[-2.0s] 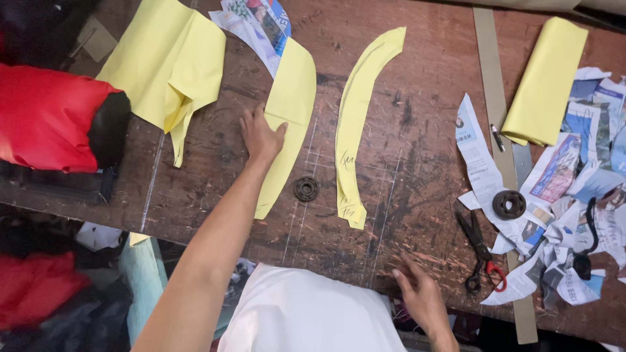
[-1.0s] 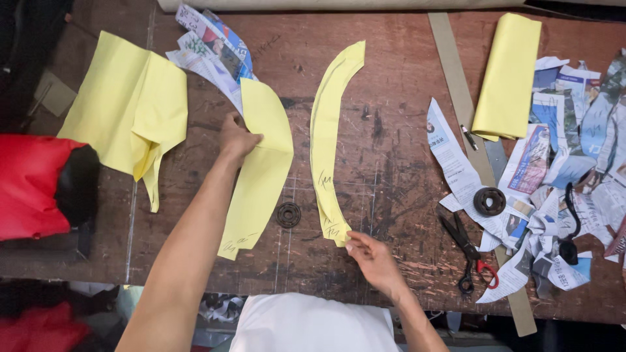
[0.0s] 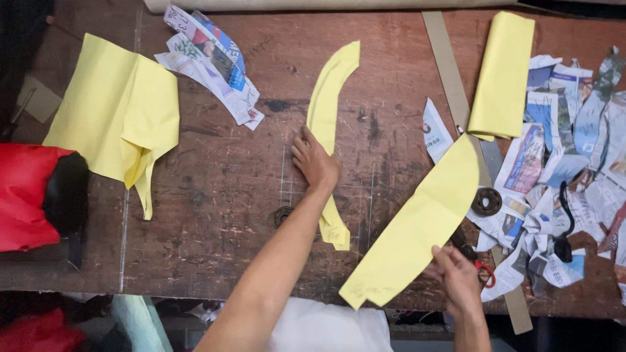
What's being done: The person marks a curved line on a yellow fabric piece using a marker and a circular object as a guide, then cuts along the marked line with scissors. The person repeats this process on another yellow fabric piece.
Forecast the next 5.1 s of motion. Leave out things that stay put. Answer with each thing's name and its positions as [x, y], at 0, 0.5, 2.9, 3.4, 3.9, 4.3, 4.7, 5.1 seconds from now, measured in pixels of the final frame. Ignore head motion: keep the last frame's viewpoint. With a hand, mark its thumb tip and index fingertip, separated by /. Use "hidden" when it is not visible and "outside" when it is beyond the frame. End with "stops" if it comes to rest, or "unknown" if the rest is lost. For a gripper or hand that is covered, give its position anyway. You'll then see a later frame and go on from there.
wide yellow pattern piece: [421, 220] [415, 223] [355, 240] [348, 194] [262, 221] [315, 225] [307, 199] [297, 210]
narrow curved yellow strips: [322, 129] [318, 132] [200, 132] stops
round metal bearing: [283, 216] [283, 216] [283, 216] [283, 216] [357, 229] [401, 237] [400, 247] [400, 247]
black marker with white tip: [461, 132] [461, 132] [461, 132] [461, 132] [461, 132] [461, 132] [461, 132] [441, 149]
right hand: [435, 248]/[429, 248] [426, 252]/[420, 253] [390, 257]/[385, 241] [379, 196]/[365, 179] [265, 255]/[261, 229] [390, 241]/[400, 217] [454, 164]/[464, 153] [454, 161]/[456, 158]

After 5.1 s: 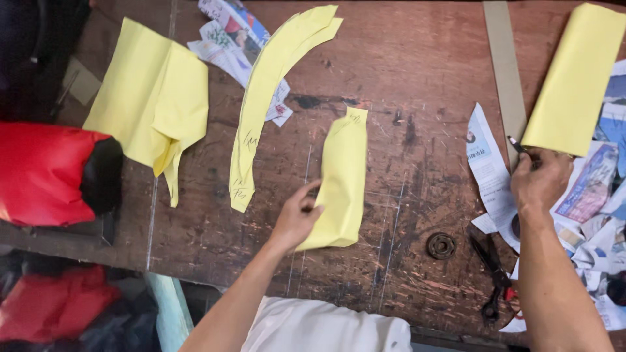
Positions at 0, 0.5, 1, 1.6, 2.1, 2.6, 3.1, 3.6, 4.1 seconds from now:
wide yellow pattern piece: [341, 186] [330, 170] [345, 161] [355, 160] [342, 156] stops
round metal bearing: [441, 245] [441, 245] [444, 238] [437, 229] [345, 105] [336, 95] stops
black marker with white tip: [516, 146] [511, 158] [458, 212] [456, 211] [344, 78] [386, 106] [385, 105] [382, 101] [378, 104]
left hand: [322, 209]/[319, 180] [314, 158]/[318, 142] [362, 90]/[357, 56] [351, 191]/[357, 163] [346, 204]/[350, 177] [321, 222]/[323, 193] [302, 228]/[302, 198] stops
right hand: [524, 160]/[528, 157] [507, 172]/[513, 169] [442, 230]/[449, 214] [422, 230]/[446, 209] [340, 121]/[344, 89] [389, 124]/[397, 102] [389, 118]/[392, 104] [388, 115]/[389, 99] [385, 116]/[386, 101]

